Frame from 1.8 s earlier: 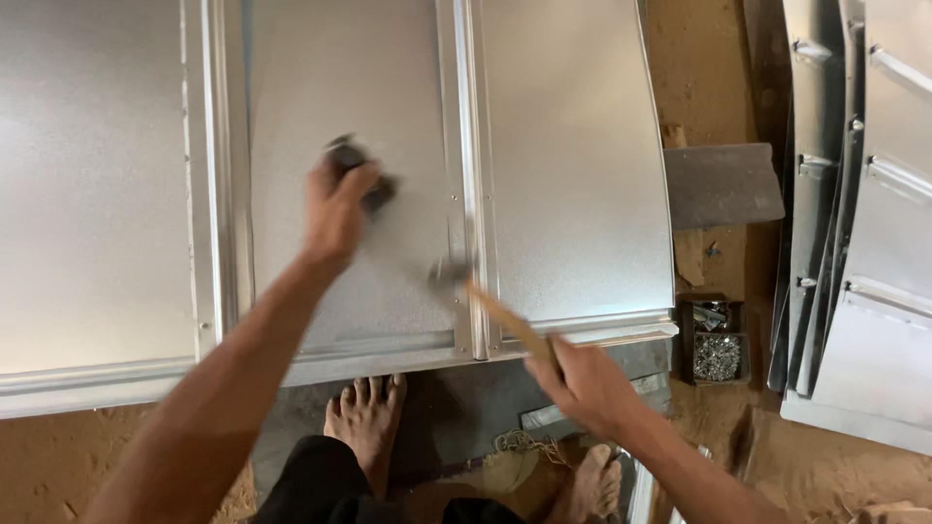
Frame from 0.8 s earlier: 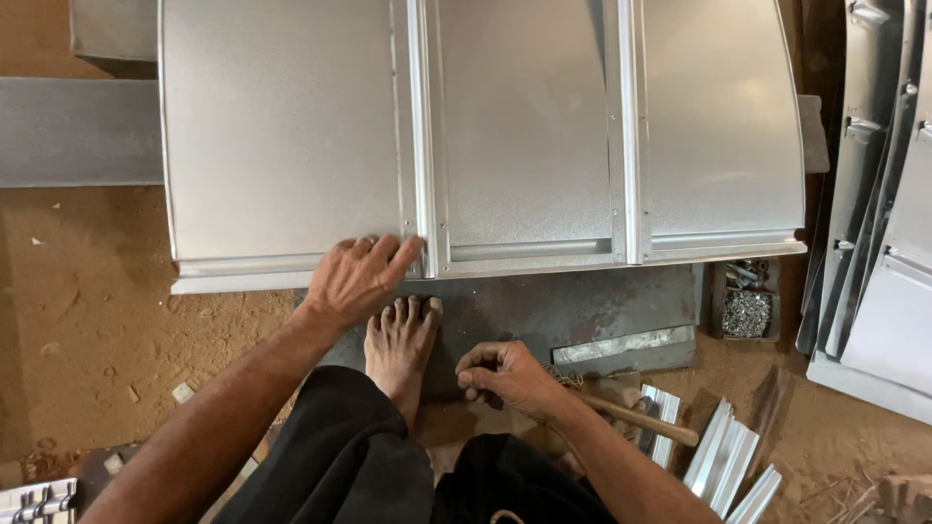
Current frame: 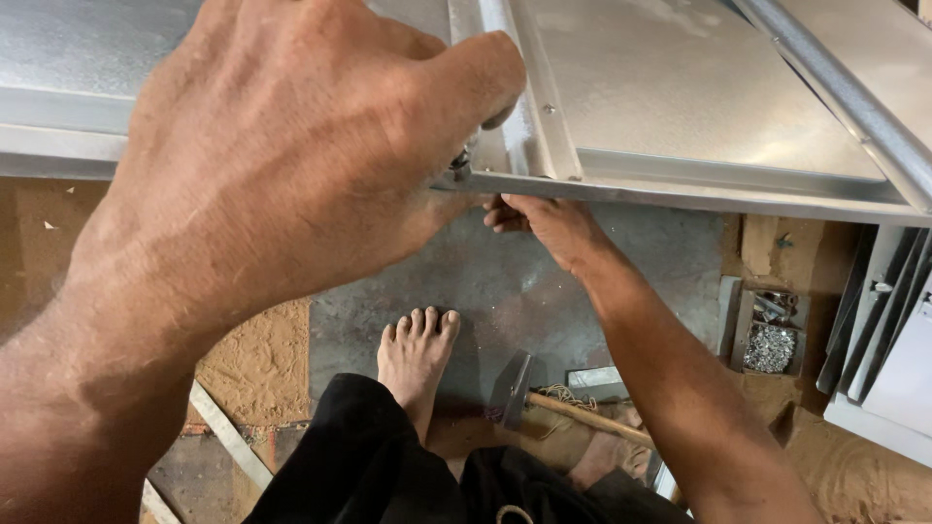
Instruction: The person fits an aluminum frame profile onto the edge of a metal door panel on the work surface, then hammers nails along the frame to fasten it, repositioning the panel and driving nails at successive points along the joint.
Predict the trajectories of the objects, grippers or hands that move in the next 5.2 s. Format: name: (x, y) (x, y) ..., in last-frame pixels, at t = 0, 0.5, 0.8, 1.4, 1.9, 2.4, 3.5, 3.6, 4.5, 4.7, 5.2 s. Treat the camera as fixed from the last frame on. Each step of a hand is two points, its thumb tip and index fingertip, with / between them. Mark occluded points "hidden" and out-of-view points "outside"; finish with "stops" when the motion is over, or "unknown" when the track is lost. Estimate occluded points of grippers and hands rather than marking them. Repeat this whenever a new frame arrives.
ribbed sheet-metal door panel: (597, 80) (582, 65) (586, 85) (530, 163) (527, 139) (527, 139) (527, 139) (527, 139) (527, 139) (545, 155) (520, 79)
wooden-handled hammer: (568, 410) (568, 410) (568, 410) (569, 409) (540, 355) (515, 153) hidden (550, 145) (548, 423) (546, 416) (538, 428)
short steel punch: (460, 163) (470, 172) (471, 177) hidden hidden (417, 85) (464, 123) (459, 116) (433, 296) (431, 277) (422, 162)
left hand: (435, 125)/(459, 94) (420, 125)/(486, 78) (430, 113)/(481, 86) (417, 294)/(422, 299) (438, 308)/(426, 296) (431, 78)/(427, 55) (479, 124)/(468, 111) (472, 119)/(462, 107) (438, 304)/(426, 273) (396, 287)/(399, 285) (371, 142)/(372, 132)
right hand: (502, 188)/(494, 190) (520, 137)/(522, 134) (497, 125)/(505, 119) (576, 429)/(596, 411) (569, 376)/(575, 377) (538, 206)/(550, 205) (564, 188)/(563, 214) (560, 200)/(567, 228) (592, 420)/(593, 413) (573, 394)/(559, 387) (473, 214)/(476, 228)

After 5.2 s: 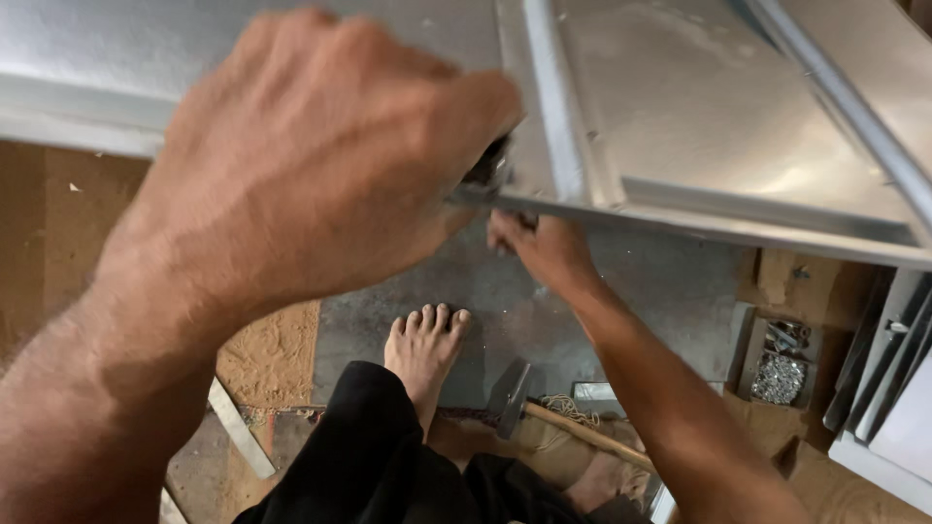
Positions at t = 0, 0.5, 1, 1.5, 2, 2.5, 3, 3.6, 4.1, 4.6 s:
ribbed sheet-metal door panel: (612, 95) (568, 136) (578, 145) (578, 145) (578, 145) (578, 145) (566, 129) (406, 35) (456, 96) (477, 121)
wooden-handled hammer: (568, 426) (568, 426) (548, 404) (530, 147) (653, 111) (667, 143) (561, 447) (590, 447) stops
short steel punch: (489, 163) (455, 303) (430, 223) (408, 155) (472, 118) (403, 79) (198, 22) (116, 183) (310, 248) hidden
left hand: (445, 141)/(446, 131) (427, 260)/(436, 265) (428, 294)/(429, 296) (415, 124)/(425, 136) (477, 129)/(477, 107) (401, 58)/(406, 64) (231, 13)/(201, 24) (159, 147)/(147, 120) (419, 329)/(414, 314) (389, 278)/(376, 261)
right hand: (502, 220)/(503, 234) (545, 283)/(555, 281) (574, 416)/(591, 413) (552, 203)/(566, 209) (596, 199)/(595, 238) (583, 191)/(564, 241) (589, 445)/(597, 445) (636, 131)/(626, 137) (813, 264)/(811, 263) (752, 381)/(765, 377)

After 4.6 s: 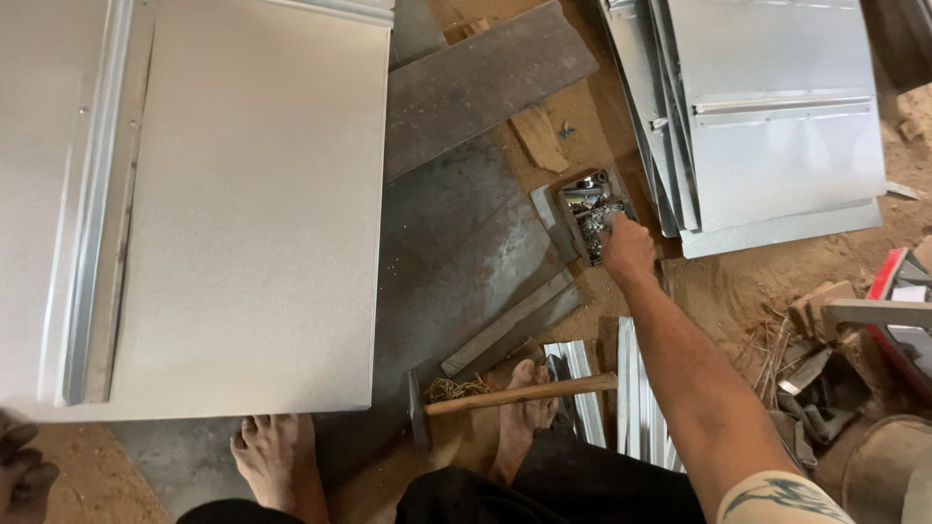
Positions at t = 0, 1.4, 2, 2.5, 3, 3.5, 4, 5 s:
ribbed sheet-metal door panel: (160, 196) (171, 143) (141, 204) (141, 204) (141, 204) (141, 204) (141, 204) (115, 205)
wooden-handled hammer: (502, 397) (502, 397) (474, 403) (398, 244) (348, 165) (382, 47) (477, 108) (456, 412)
short steel punch: hidden (265, 266) (323, 356) (329, 343) (247, 171) (308, 148) (245, 126) hidden
left hand: (188, 398)/(166, 391) (220, 276)/(270, 220) (291, 334)/(332, 303) (296, 330)/(333, 293) (264, 160)/(276, 168) (325, 149)/(310, 140) (246, 120)/(252, 116) (197, 392)/(202, 343)
right hand: (599, 233)/(607, 222) (343, 201)/(356, 187) (512, 409)/(517, 400) (438, 278)/(448, 280) (397, 201)/(413, 203) (447, 141)/(443, 123) (435, 160)/(416, 142) (444, 297)/(433, 291)

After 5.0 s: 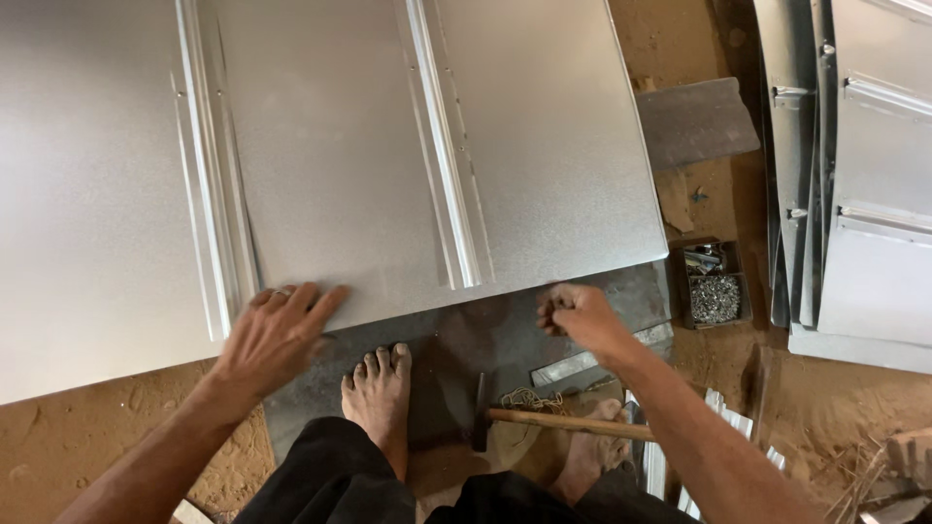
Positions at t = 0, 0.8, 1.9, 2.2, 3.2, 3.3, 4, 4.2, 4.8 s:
ribbed sheet-metal door panel: (320, 153) (400, 83) (274, 156) stops
wooden-handled hammer: (550, 421) (550, 421) (519, 275) (469, 183) (490, 151) (468, 175) (505, 138) (466, 159) (547, 119)
short steel punch: hidden (415, 179) hidden hidden hidden hidden hidden hidden (408, 118)
left hand: (321, 326)/(343, 285) (402, 132)/(421, 110) (391, 308)/(444, 275) (404, 306)/(447, 274) (403, 300)/(444, 268) (404, 301)/(447, 271) (412, 296)/(450, 264) (411, 294)/(449, 265) (424, 123)/(419, 114)
right hand: (548, 313)/(538, 305) (443, 169)/(448, 167) (556, 316)/(561, 328) (506, 230)/(524, 239) (517, 204)/(523, 214) (507, 224)/(523, 235) (518, 200)/(528, 213) (505, 213)/(521, 231) (578, 200)/(579, 224)

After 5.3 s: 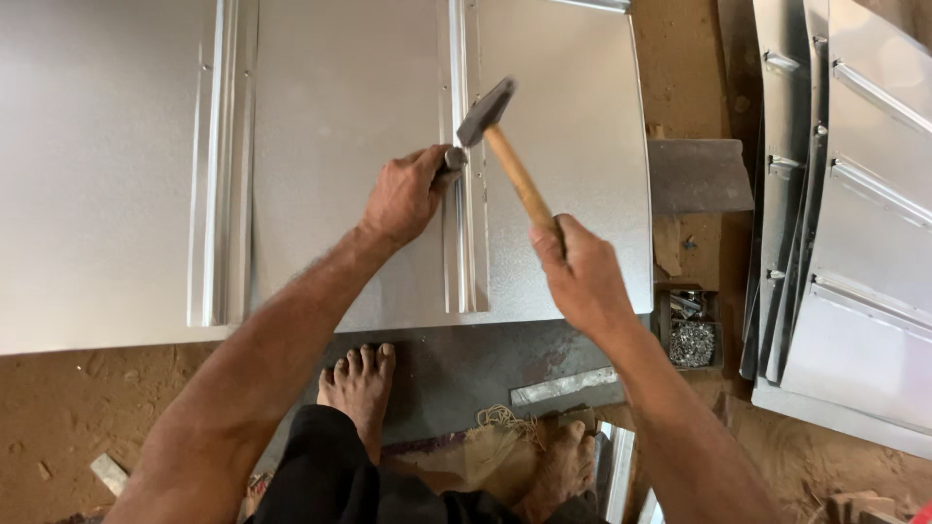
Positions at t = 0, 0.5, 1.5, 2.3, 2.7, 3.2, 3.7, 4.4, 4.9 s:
ribbed sheet-metal door panel: (335, 153) (335, 153) (436, 152) (432, 103) (425, 169) (440, 160) stops
wooden-handled hammer: (517, 175) (486, 213) (494, 436) (494, 436) (494, 436) (457, 384) (406, 176) (422, 176) (418, 207)
short steel punch: (449, 163) (453, 262) hidden (321, 132) (352, 338) (356, 341) (331, 149) (372, 164) (328, 163)
left hand: (450, 169)/(449, 163) (444, 263)/(447, 242) (379, 342)/(386, 272) (243, 87)/(276, 49) (327, 300)/(369, 262) (346, 331)/(370, 281) (342, 140)/(339, 130) (382, 161)/(372, 148) (337, 154)/(327, 137)
right hand: (532, 231)/(536, 256) (505, 255)/(512, 267) (438, 398)/(440, 401) (403, 169)/(410, 154) (521, 388)/(528, 390) (506, 412)/(518, 408) (454, 221)/(464, 202) (468, 217)/(471, 214) (452, 241)/(468, 245)

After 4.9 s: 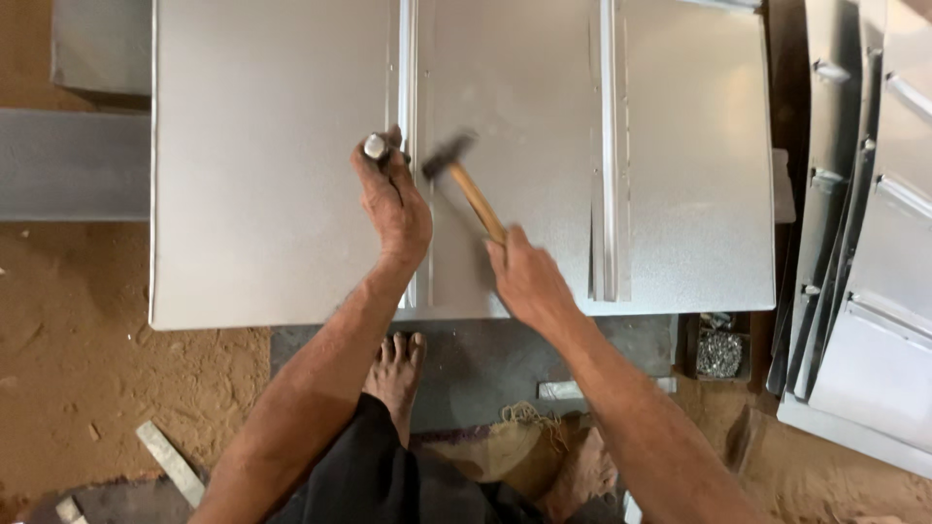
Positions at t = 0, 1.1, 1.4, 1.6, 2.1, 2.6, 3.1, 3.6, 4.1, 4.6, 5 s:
ribbed sheet-metal door panel: (488, 146) (459, 159) (461, 105) (413, 140) (437, 164) stops
wooden-handled hammer: (478, 201) (490, 437) (490, 437) (490, 437) (519, 441) (345, 220) (333, 205) (299, 190) (261, 177) hidden (386, 219)
short steel punch: (382, 153) (405, 298) (434, 136) (416, 215) (397, 312) stops
left hand: (391, 145)/(383, 128) (389, 261)/(386, 262) (356, 88)/(372, 78) (369, 218)/(380, 187) (368, 295)/(395, 264) stops
right hand: (493, 235)/(507, 240) (444, 307)/(438, 304) (405, 164)/(413, 160) (450, 194)/(454, 202) (565, 457)/(569, 428) (504, 255)/(517, 263) (479, 242)/(503, 258) (479, 229)/(499, 242) (478, 222)/(495, 235) (525, 191)/(513, 225) (470, 269)/(485, 278)

